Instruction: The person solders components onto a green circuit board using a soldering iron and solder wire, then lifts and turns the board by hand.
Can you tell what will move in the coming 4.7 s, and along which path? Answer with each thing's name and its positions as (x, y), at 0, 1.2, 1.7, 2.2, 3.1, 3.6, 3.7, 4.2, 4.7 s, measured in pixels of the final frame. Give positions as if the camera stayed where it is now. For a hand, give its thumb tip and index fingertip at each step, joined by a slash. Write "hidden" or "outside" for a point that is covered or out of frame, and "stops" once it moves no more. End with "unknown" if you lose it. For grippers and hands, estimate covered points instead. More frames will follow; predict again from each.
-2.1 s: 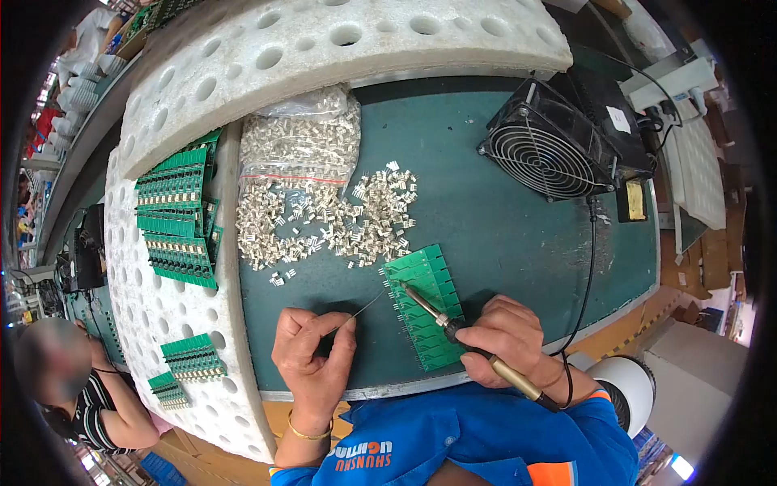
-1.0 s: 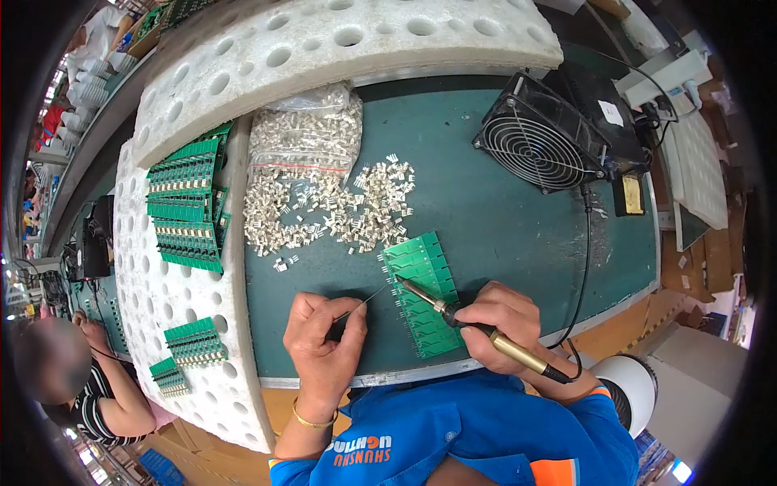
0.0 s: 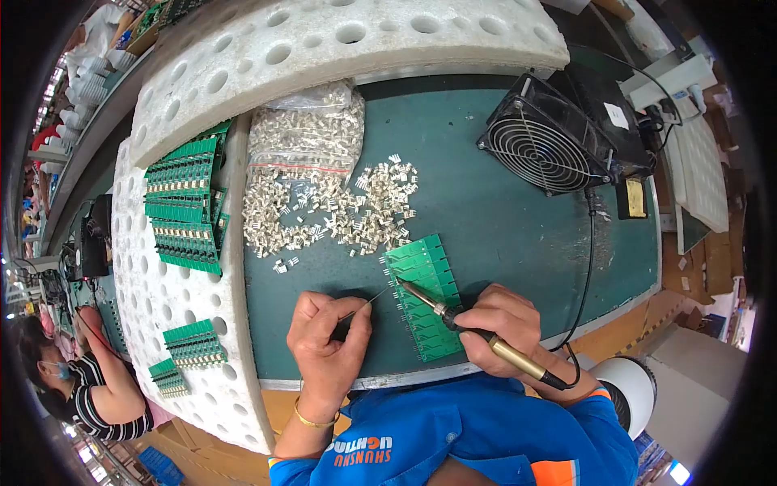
soldering iron with gold handle: (481, 333) (477, 350) (471, 358) (473, 358) (480, 344) (489, 356) (488, 355) (485, 351) (484, 349)
left hand: (365, 309)/(361, 306) (368, 311)/(366, 304) (369, 309)/(368, 301) (371, 309)/(369, 302) (365, 317)/(357, 318) (372, 320)/(365, 322) stops
right hand: (460, 332)/(461, 318) (447, 359)/(457, 330) (441, 369)/(453, 337) (447, 361)/(455, 336) (458, 363)/(467, 334) (469, 357)/(475, 341) (469, 352)/(475, 339) (468, 346)/(473, 336) (467, 346)/(470, 333)

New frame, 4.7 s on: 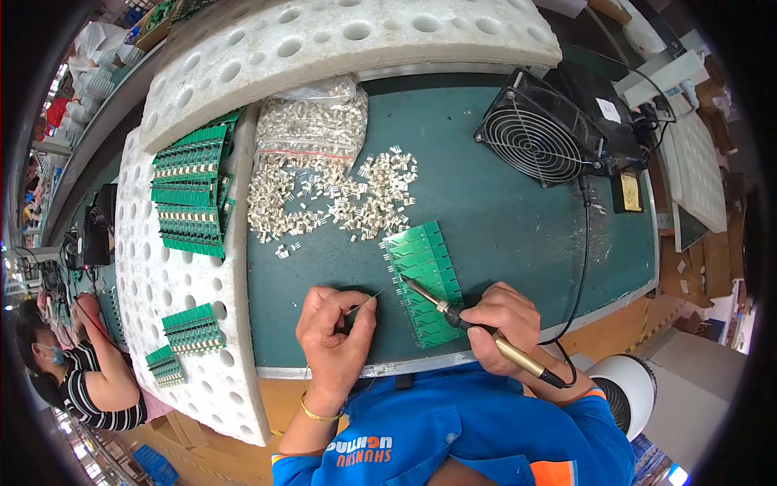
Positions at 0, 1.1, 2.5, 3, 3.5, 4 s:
right hand: (465, 328)/(468, 314) (464, 325)/(467, 315) (458, 343)/(465, 322) (457, 354)/(464, 325) (469, 338)/(472, 320) (469, 332)/(473, 314)

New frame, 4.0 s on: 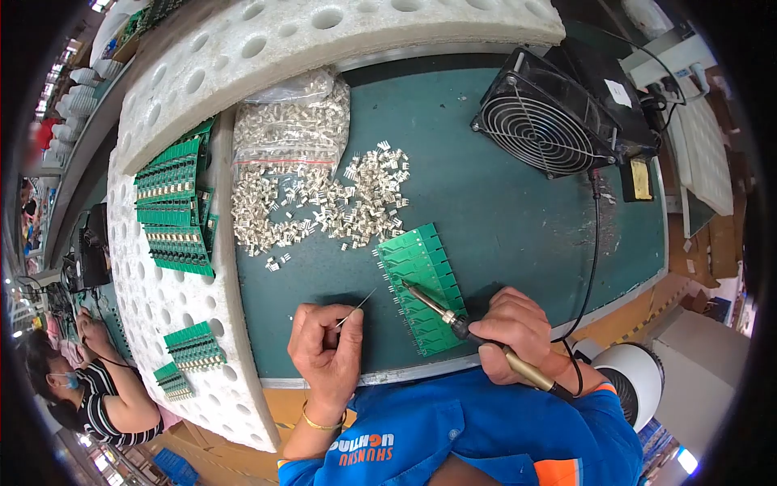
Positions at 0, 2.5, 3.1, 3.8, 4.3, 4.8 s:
soldering iron with gold handle: (486, 340) (490, 347) (490, 347) (489, 347) (486, 356) (482, 367)
thin solder wire: (361, 305) (384, 312) (384, 311) stops
left hand: (357, 312)/(349, 317) (379, 319)/(374, 324) (380, 319)/(376, 321) stops
right hand: (470, 346)/(474, 328) (472, 346)/(478, 334) (471, 346)/(478, 334) (469, 346)/(476, 334) (466, 357)/(474, 342) (458, 378)/(468, 351)

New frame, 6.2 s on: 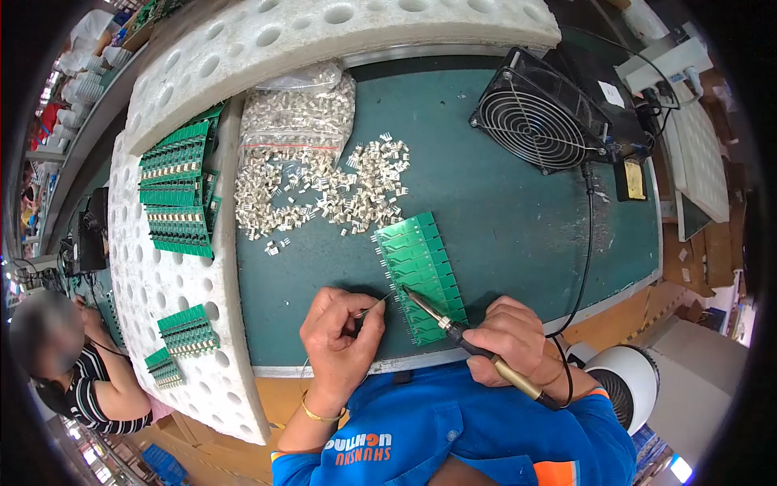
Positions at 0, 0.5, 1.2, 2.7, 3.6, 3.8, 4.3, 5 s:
thin solder wire: (384, 300) (383, 298) (381, 298) (380, 297) (359, 319) (370, 323) (382, 317) (386, 314)
left hand: (379, 305)/(374, 308) (378, 305)/(372, 308) (377, 304)/(371, 306) (376, 301)/(369, 305) (353, 324)/(348, 328) (367, 327)/(359, 333) (378, 323)/(372, 325) (382, 319)/(377, 322)
right hand: (459, 360)/(467, 333) (459, 360)/(466, 332) (468, 350)/(473, 333) (463, 350)/(467, 332) (479, 370)/(485, 338) (478, 381)/(483, 341) (475, 358)/(478, 336) (474, 338)/(477, 328)

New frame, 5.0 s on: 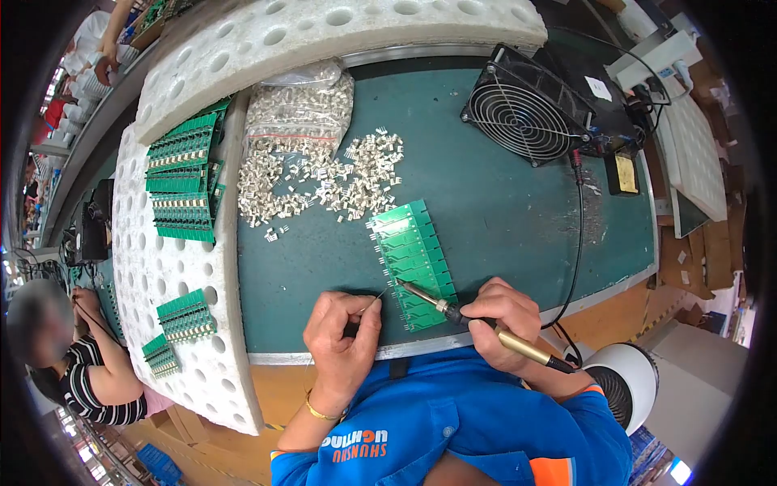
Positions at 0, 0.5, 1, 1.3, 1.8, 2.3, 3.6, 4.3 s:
soldering iron with gold handle: (483, 324) (480, 324) (479, 324) (478, 324) (474, 338) (473, 342) (474, 343) (479, 328)
right hand: (465, 322)/(468, 310) (463, 324)/(466, 313) (464, 323)/(466, 312) (463, 324)/(465, 311) (458, 336)/(462, 324) (454, 351)/(461, 325) (455, 358)/(461, 329) (464, 355)/(473, 321)

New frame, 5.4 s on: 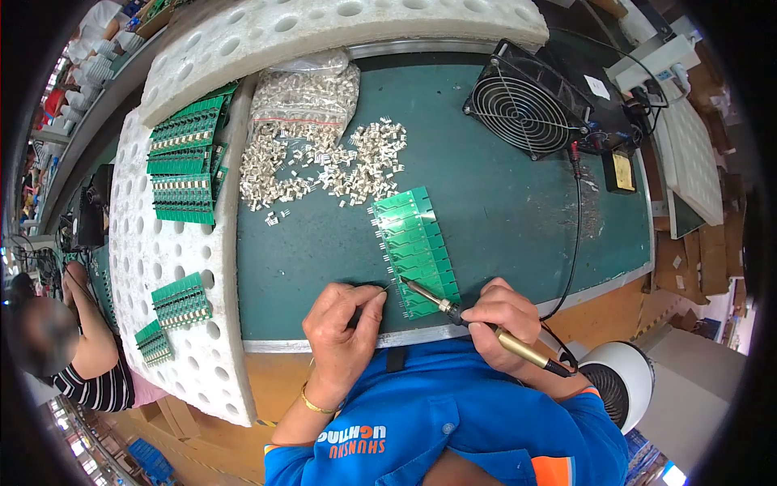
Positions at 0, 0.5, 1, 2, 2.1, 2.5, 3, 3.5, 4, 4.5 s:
soldering iron with gold handle: (482, 324) (483, 324) (481, 326) (476, 339) (476, 339) (476, 339) (476, 339) (472, 342) (475, 343) (487, 336)
right hand: (464, 322)/(467, 315) (463, 323)/(466, 315) (462, 322)/(466, 315) (456, 349)/(464, 326) (457, 351)/(464, 326) (460, 355)/(464, 326) (459, 361)/(463, 327) (452, 361)/(459, 330) (456, 359)/(463, 335) (475, 350)/(477, 325)

